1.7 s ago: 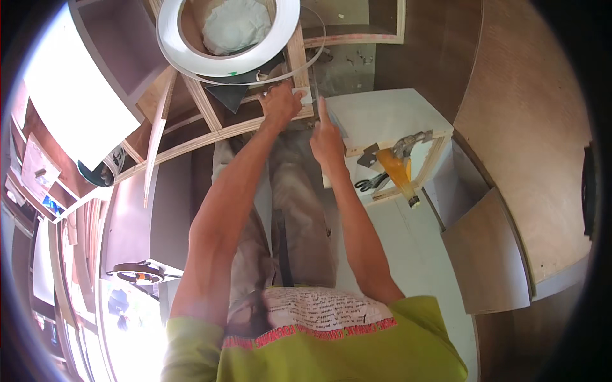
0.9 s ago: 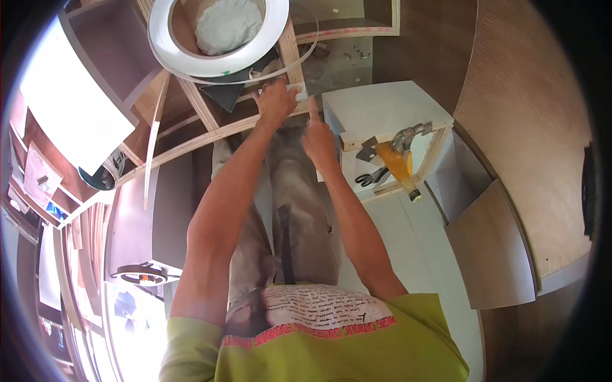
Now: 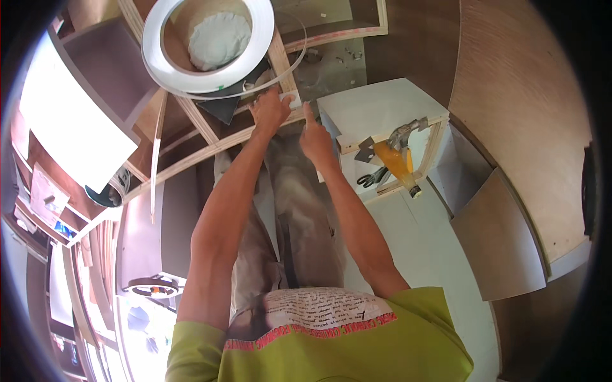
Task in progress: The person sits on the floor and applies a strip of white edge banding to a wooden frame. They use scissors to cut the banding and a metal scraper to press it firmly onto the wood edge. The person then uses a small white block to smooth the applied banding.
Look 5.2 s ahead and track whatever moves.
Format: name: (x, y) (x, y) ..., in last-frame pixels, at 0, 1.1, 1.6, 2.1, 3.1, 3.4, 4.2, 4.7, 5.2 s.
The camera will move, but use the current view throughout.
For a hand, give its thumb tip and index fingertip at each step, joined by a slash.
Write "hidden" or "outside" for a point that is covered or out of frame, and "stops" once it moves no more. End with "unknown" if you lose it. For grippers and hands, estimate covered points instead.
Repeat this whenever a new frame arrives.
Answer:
short piece of white edge banding: (292, 99) (280, 137) (301, 154) (295, 159) (307, 189) (299, 183) (282, 172) (396, 377) outside
long metal file: (306, 107) (427, 159) (420, 156) (421, 162) stops
folded gray sandpaper: hidden (398, 174) (398, 174) (397, 170) (353, 195) (345, 198) (361, 217) (465, 378) outside
left hand: (290, 96)/(276, 91) (285, 134)/(280, 131) (304, 149)/(303, 149) (302, 150)/(300, 146) (311, 185)/(310, 180) (300, 184)/(291, 170) (294, 203)/(290, 174) (425, 368)/(424, 340) outside
right hand: (305, 129)/(310, 101) (405, 171)/(417, 162) (375, 174)/(388, 169) (381, 177)/(386, 173) (333, 191)/(330, 184) (320, 185)/(324, 182) (324, 174)/(328, 152) (478, 328)/(500, 288) unknown

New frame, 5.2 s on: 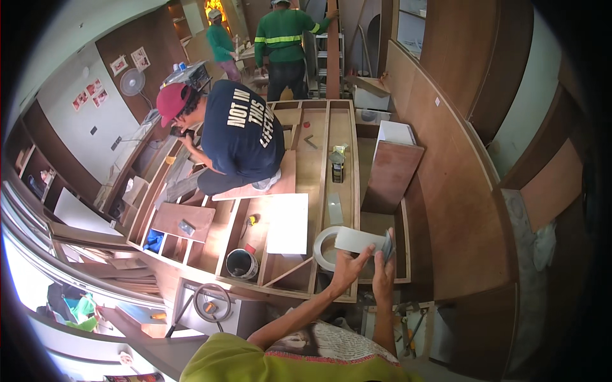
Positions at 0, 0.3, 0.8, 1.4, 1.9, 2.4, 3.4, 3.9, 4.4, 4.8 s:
short piece of white edge banding: (360, 242) (342, 237) (284, 213) (295, 196) (293, 180) (293, 183) (288, 168) (288, 170) (287, 173) (288, 176)
folded gray sandpaper: (387, 247) (371, 230) (351, 214) (324, 193) (322, 183) (324, 163) (316, 168) (316, 157) (313, 160) (312, 163)
left hand: (371, 245)/(370, 244) (353, 238)/(355, 234) (300, 212)/(303, 207) (311, 194)/(316, 193) (312, 182)/(314, 180) (308, 181)/(309, 179) (304, 167)/(307, 164) (304, 169)/(305, 165) (301, 172)/(303, 169) (301, 174)/(303, 171)
right hand: (383, 252)/(392, 233) (364, 239)/(372, 215) unknown

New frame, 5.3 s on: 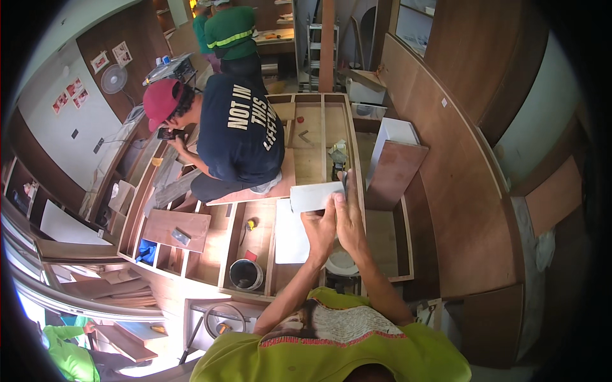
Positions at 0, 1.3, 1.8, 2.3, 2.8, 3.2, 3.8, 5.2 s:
short piece of white edge banding: (318, 197) (321, 205) (319, 207) (306, 185) (323, 197) (332, 206) (349, 210) (350, 217)
folded gray sandpaper: (345, 184) (353, 204) (356, 183) (348, 210) (372, 214) (367, 220) (365, 223) (366, 231)
left hand: (333, 195)/(334, 191) (343, 205)/(343, 200) (338, 207)/(338, 202) (321, 184)/(326, 180) (338, 196)/(336, 192) (347, 205)/(343, 200) (364, 212)/(363, 208) (364, 219)/(364, 217)
right hand: (339, 196)/(353, 172) (351, 211)/(362, 177) (351, 203)/(362, 169) (350, 221)/(356, 190) (376, 223)/(370, 201) (373, 228)/(365, 206) (366, 228)/(359, 210) (365, 232)/(354, 224)

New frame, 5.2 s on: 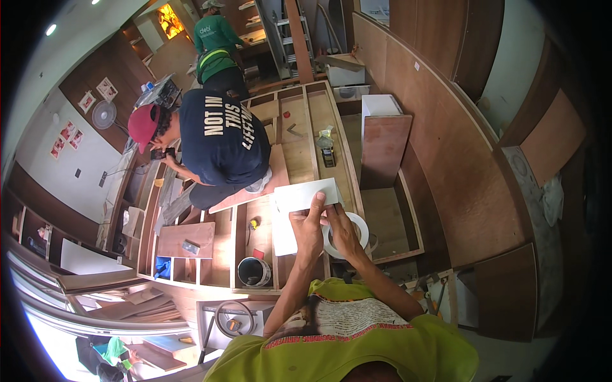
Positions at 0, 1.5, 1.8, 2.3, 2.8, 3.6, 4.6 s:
short piece of white edge banding: (306, 195) (311, 196) (314, 196) (319, 194) (320, 193) (320, 194) (278, 199)
left hand: (319, 194)/(323, 192) (323, 194)/(327, 195) (326, 194)/(330, 195) (332, 193)/(335, 195) (333, 192)/(336, 194) (335, 193)/(337, 194) (289, 196)/(295, 197)
right hand: (331, 208)/(322, 202) (335, 209)/(325, 207) (337, 207)/(325, 206) (340, 207)/(329, 206) (342, 205)/(330, 205) (342, 206)/(332, 200) (297, 218)/(296, 207)

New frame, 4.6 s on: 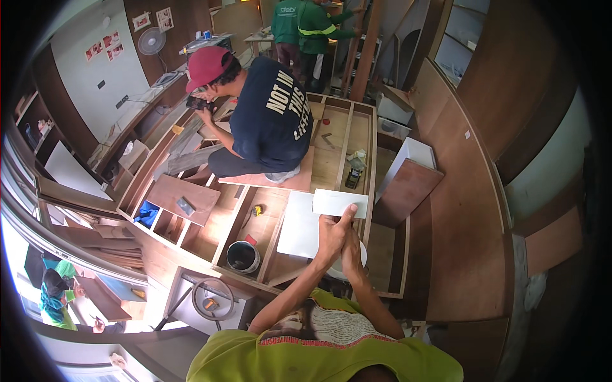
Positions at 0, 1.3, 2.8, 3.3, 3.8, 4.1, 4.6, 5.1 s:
short piece of white edge banding: (340, 203) (287, 193) (286, 190) (266, 185) (273, 185) (265, 181) (246, 187) (241, 189)
folded gray sandpaper: hidden hidden hidden (314, 208) (297, 182) (287, 178) (272, 172) (268, 160)
left hand: (354, 206)/(356, 208) (297, 193)/(301, 192) (296, 192)/(300, 190) (277, 184)/(281, 184) (286, 185)/(289, 184) (279, 182)/(284, 178) (264, 186)/(268, 180) (256, 184)/(259, 180)
right hand: (345, 227)/(342, 216) (298, 216)/(295, 215) (298, 213)/(294, 217) (314, 203)/(319, 190) (288, 193)/(308, 173) (278, 192)/(298, 167) (264, 190)/(287, 159) (260, 174)/(281, 143)

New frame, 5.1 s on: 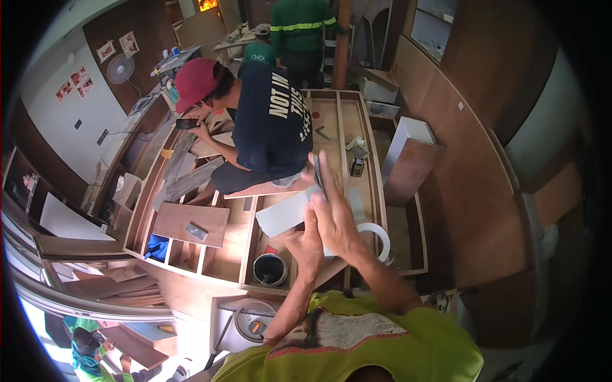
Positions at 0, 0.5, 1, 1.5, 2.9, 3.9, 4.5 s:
short piece of white edge banding: (289, 211) (304, 189) (342, 194) (347, 171) (355, 163) (350, 180) (377, 186)
folded gray sandpaper: (318, 176) (346, 180) (376, 154) (386, 164) (386, 145) (386, 186) (387, 202)
left hand: (305, 203)/(306, 197) (326, 185)/(325, 179) (358, 184)/(357, 178) (366, 165)/(364, 162) (376, 153)/(368, 147) (367, 177)/(363, 174) (392, 184)/(390, 182)
right hand: (316, 193)/(326, 155) (342, 199)/(357, 157) (376, 176)/(377, 139) (390, 184)/(390, 148) (393, 161)/(385, 128) (399, 176)/(378, 167) (397, 193)/(379, 184)

